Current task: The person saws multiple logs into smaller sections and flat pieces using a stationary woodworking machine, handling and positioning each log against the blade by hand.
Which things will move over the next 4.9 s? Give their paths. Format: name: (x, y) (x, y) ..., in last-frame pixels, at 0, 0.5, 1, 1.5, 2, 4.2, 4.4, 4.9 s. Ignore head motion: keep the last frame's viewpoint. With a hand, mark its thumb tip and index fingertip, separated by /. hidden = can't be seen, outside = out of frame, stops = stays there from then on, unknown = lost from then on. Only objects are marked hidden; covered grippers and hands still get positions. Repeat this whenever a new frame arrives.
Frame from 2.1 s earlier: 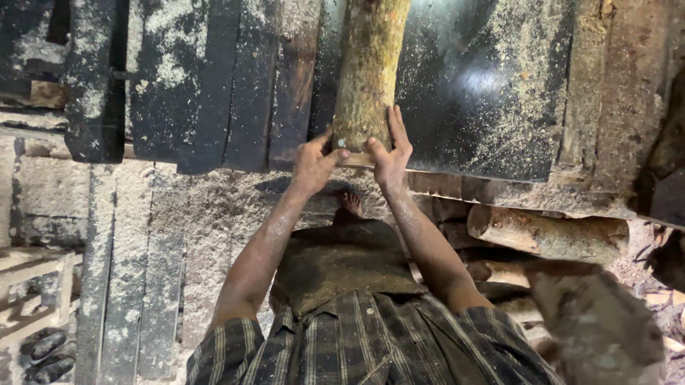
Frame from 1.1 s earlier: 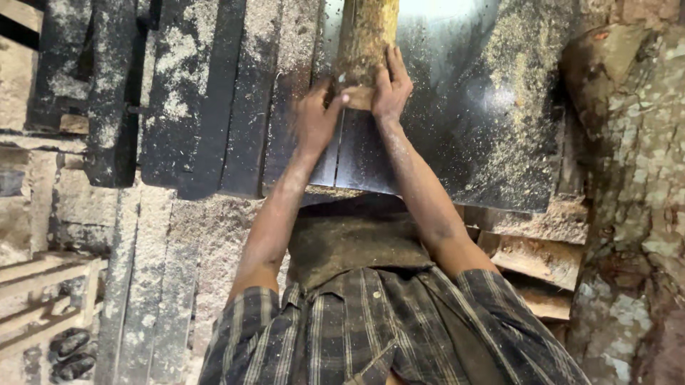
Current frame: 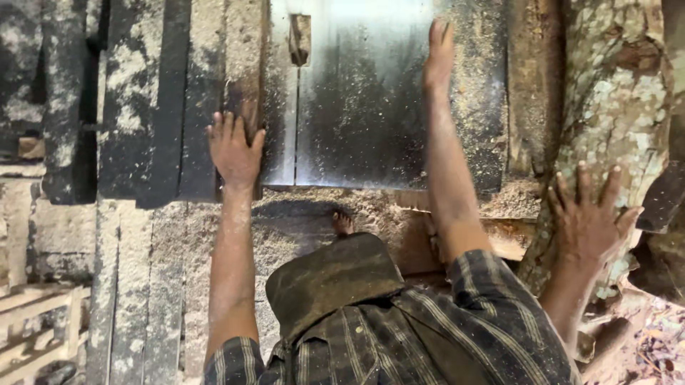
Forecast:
yellowish-brown log: (339, 61) (364, 115) (308, 137) (305, 118) (307, 110) hidden hidden hidden
long lichen-spotted log: (605, 134) (605, 134) (605, 134) (605, 134) (605, 134) (605, 134) (677, 251) (578, 164)
left hand: (263, 132)/(238, 118) (318, 196)/(300, 179) (294, 226)/(284, 200) (286, 194)/(281, 166) (276, 164)/(279, 149) (264, 145)/(256, 121) (465, 255)/(473, 229) (516, 218)/(531, 227)
right hand: (433, 26)/(449, 17) (349, 138)/(390, 76) (290, 201)/(334, 141) (287, 162)/(328, 108) (343, 149)/(334, 148) (659, 353)/(620, 322) outside/(649, 307) (599, 275)/(601, 257)

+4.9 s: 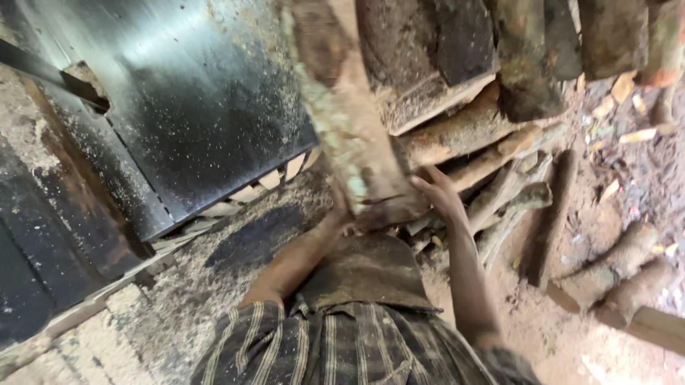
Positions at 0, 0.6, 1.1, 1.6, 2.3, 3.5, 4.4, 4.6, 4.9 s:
long lichen-spotted log: (342, 102) (284, 193) (264, 192) (236, 171) (239, 176) (239, 250) (222, 281) (208, 277) (199, 273)
dark wooden guide beam: (64, 182) (64, 182) (64, 182) (124, 188) (132, 277) hidden hidden hidden hidden
left hand: (337, 169)/(363, 169) (246, 287)/(268, 287) (285, 261)/(301, 252) (141, 212)/(148, 212) (186, 334)/(153, 322) (251, 326)/(276, 308) (261, 375)/(277, 339) (252, 373)/(268, 334) (246, 367)/(264, 331)
right hand: (414, 182)/(418, 164) (319, 290)/(307, 277) (342, 229)/(332, 228) (331, 205)/(319, 209) (340, 227)/(328, 226) (334, 295)/(322, 297) (349, 310)/(337, 320) (341, 309)/(327, 317) (333, 313)/(315, 310)

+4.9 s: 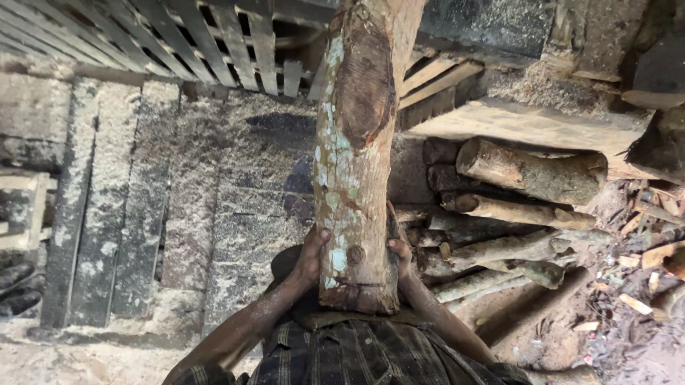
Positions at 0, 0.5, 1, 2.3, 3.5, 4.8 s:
long lichen-spotted log: (359, 128) (358, 118) (368, 46) (362, 205) (357, 141) (351, 75)
left hand: (325, 233)/(338, 216) (323, 210)/(340, 212) (339, 116)/(350, 114) (323, 249)/(357, 253) (322, 259)/(339, 263) (319, 190)/(338, 200)
right hand: (394, 244)/(372, 230) (389, 219)/(372, 205) (407, 137)/(389, 121) (376, 337)/(405, 267) (388, 311)/(400, 266) (390, 242)/(398, 201)

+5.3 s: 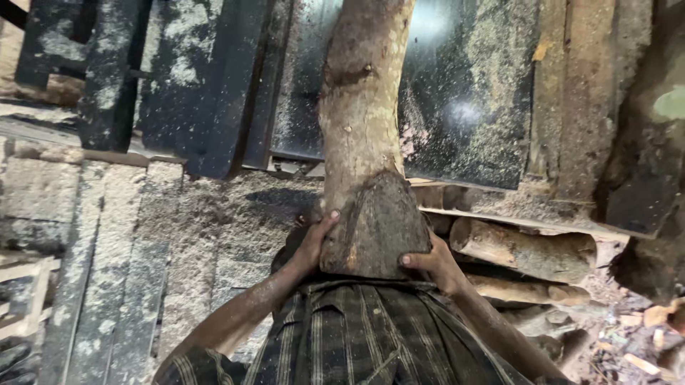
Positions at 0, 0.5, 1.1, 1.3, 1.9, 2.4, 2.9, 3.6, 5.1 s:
long lichen-spotted log: (362, 112) (372, 62) (364, 41) (358, 28) outside outside outside (398, 170) (346, 242)
left hand: (332, 217)/(345, 220) (342, 154)/(354, 170) (290, 101)/(292, 107) (282, 80)/(285, 85) (286, 140)/(279, 136) (293, 165)/(289, 163) (342, 190)/(343, 194) (359, 219)/(367, 216) (277, 340)/(285, 328)
right hand: (402, 262)/(405, 226) (413, 191)/(409, 177) (398, 124)/(399, 110) (394, 93)/(395, 81) (397, 1)/outside (439, 30)/(461, 16) (456, 175)/(470, 170) (418, 216)/(417, 197) (337, 343)/(368, 303)

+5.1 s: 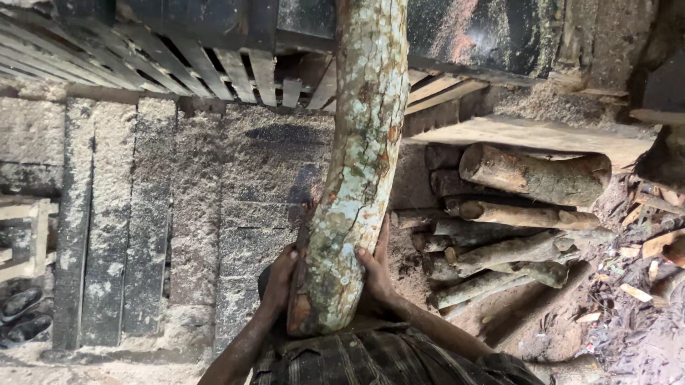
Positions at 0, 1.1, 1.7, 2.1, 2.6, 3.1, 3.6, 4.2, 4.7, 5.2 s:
long lichen-spotted log: (364, 150) (360, 137) (361, 97) (353, 50) outside outside outside outside outside (406, 24)
dark wooden guide beam: (219, 21) (219, 21) (219, 21) (219, 21) (219, 21) (219, 21) (219, 21) (188, 22) (292, 104) (285, 107)
left hand: (294, 253)/(302, 245) (281, 279)/(287, 239) (275, 234)/(283, 197) (264, 204)/(276, 150) (245, 105)/(276, 70) (238, 42)/(261, 20) outside outside (279, 204)/(268, 184) (274, 199)/(275, 187)
right hand: (358, 250)/(390, 215) (351, 249)/(382, 211) (350, 209)/(381, 177) (352, 156)/(374, 131) (363, 71)/(376, 61) (365, 21)/(378, 16) outside (355, 87)/(361, 74) (284, 175)/(311, 140) (282, 178)/(298, 131)

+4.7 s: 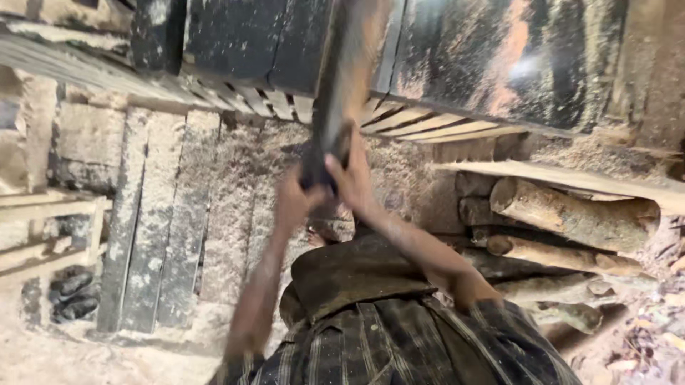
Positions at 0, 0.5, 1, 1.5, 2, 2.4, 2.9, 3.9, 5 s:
long lichen-spotted log: outside (460, 12) (486, 48) (417, 97) (398, 152) (401, 152) (405, 138) (409, 114) outside
dark wooden guide beam: (340, 91) (337, 94) (371, 22) stops
left hand: (324, 188)/(314, 168) (318, 184)/(317, 173) (448, 110)/(473, 119) (369, 178)/(385, 179) (339, 260)/(367, 264) (344, 271)/(362, 278) (349, 260)/(365, 274) (377, 308)/(366, 230) (403, 92)/(388, 27)
right hand: (331, 160)/(359, 126) (326, 164)/(344, 119) (398, 45)/outside (419, 108)/(455, 89) (394, 194)/(430, 166) (395, 209)/(430, 172) (398, 197)/(430, 159) (374, 247)/(414, 197) (414, 16)/outside

